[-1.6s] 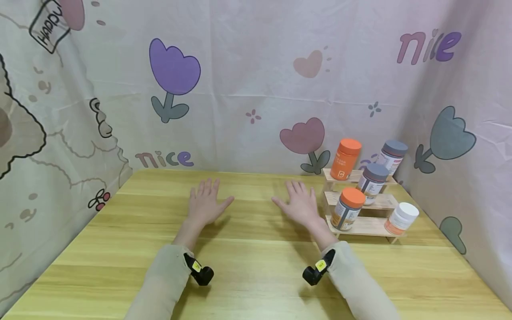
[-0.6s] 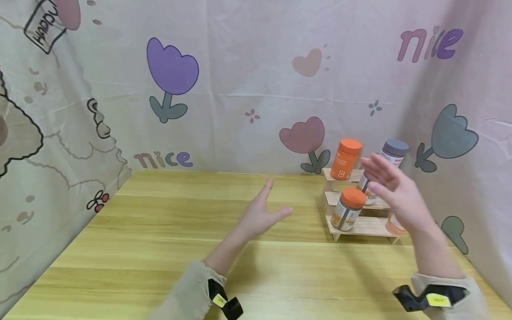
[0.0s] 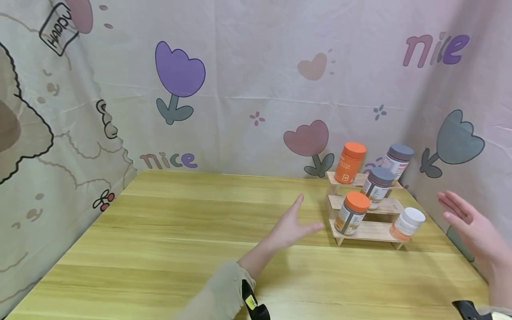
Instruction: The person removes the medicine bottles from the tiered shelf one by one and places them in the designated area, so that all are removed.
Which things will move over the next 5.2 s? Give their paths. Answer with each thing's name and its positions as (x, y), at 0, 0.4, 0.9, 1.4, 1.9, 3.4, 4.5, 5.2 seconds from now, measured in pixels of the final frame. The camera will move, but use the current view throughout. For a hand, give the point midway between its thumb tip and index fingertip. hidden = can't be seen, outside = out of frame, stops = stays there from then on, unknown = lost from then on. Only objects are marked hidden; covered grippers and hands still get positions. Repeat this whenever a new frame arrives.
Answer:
wooden tiered shelf: (366, 210) (366, 210) (366, 210) (367, 211) (366, 211) (329, 208) (297, 208) (291, 208)
all-orange medicine bottle: (350, 163) (350, 163) (350, 163) (350, 163) (350, 164) (312, 161) (279, 160) (273, 160)
gray-capped bottle with white and orange label: (396, 163) (396, 163) (396, 163) (396, 163) (396, 163) (357, 162) (324, 161) (317, 161)
gray-capped gray bottle with white label: (377, 188) (377, 188) (377, 188) (377, 188) (377, 189) (336, 186) (302, 185) (295, 185)
orange-capped gray bottle: (352, 213) (352, 213) (352, 213) (352, 213) (352, 214) (309, 211) (276, 210) (267, 211)
small white bottle with orange base: (407, 224) (407, 224) (407, 224) (407, 224) (407, 225) (365, 221) (331, 220) (324, 221)
left hand: (309, 209) (315, 221) (330, 233) (337, 236) (337, 237) (293, 233) unknown
right hand: (445, 202) (428, 231) (414, 243) (413, 242) (413, 244) (373, 243) (339, 243) (332, 243)

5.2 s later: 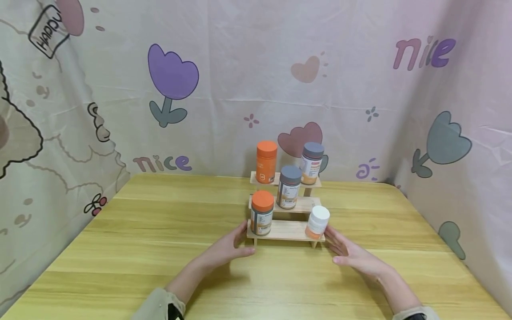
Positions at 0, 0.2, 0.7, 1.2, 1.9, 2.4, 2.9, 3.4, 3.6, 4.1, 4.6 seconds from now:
all-orange medicine bottle: (266, 162) (266, 162) (266, 162) (266, 162) (266, 162) (266, 162) (270, 162) (268, 161) (262, 159) (227, 163) (187, 183)
left hand: (245, 237) (245, 236) (237, 224) (231, 174) (255, 150) (262, 152) (266, 152) (264, 150) (257, 148) (220, 153) (176, 173)

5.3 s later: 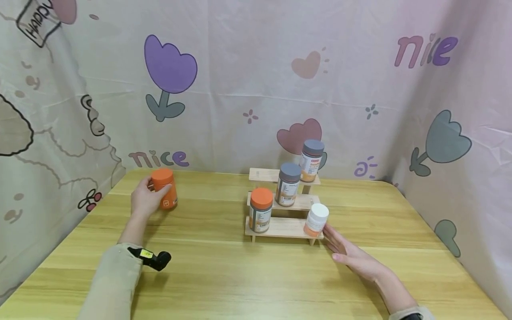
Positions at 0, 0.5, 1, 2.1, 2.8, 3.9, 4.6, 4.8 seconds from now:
all-orange medicine bottle: (165, 189) (174, 189) stops
left hand: (153, 180) (162, 181) (162, 179) (181, 137) (252, 128) (297, 139) (309, 144) (309, 144)

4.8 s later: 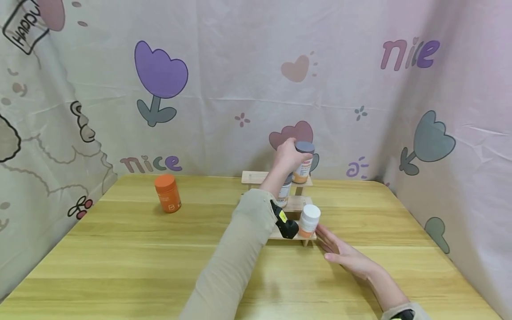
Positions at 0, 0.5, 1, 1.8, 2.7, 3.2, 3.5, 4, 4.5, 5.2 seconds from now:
gray-capped bottle with white and orange label: (302, 163) (302, 162) (302, 161) (287, 143) (241, 143) (225, 168) (222, 176) (212, 188) (206, 194) (204, 194)
left hand: (299, 146) (300, 147) (300, 148) (285, 129) (236, 129) (221, 156) (217, 167) (206, 178) (200, 185) (197, 187)

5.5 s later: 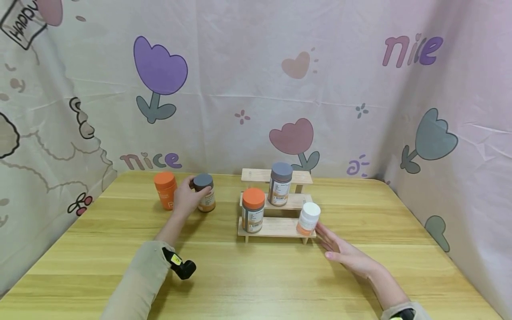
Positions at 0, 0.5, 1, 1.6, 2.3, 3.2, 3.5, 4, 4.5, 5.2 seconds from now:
gray-capped gray bottle with white label: (280, 184) (280, 184) (280, 184) (280, 184) (280, 184) (280, 184) (280, 184) (280, 184) (277, 176) (259, 158)
left hand: (196, 184) (189, 172) (196, 153) (231, 148) (272, 164) (278, 170) (278, 170) (279, 171) (276, 162) (255, 142)

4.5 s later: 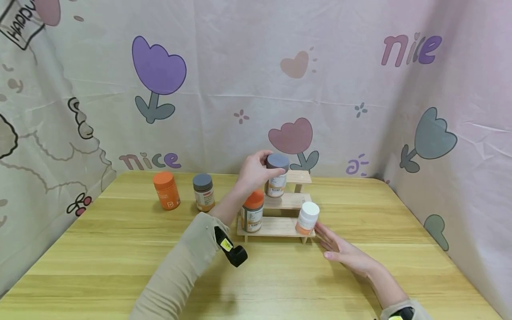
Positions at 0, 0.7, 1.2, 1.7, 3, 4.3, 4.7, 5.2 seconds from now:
gray-capped gray bottle with white label: (276, 176) (258, 158) (236, 160) (213, 168) (170, 199) (172, 208) stops
left hand: (275, 162) (254, 142) (230, 144) (207, 154) (160, 186) (162, 197) (160, 195) (156, 184)

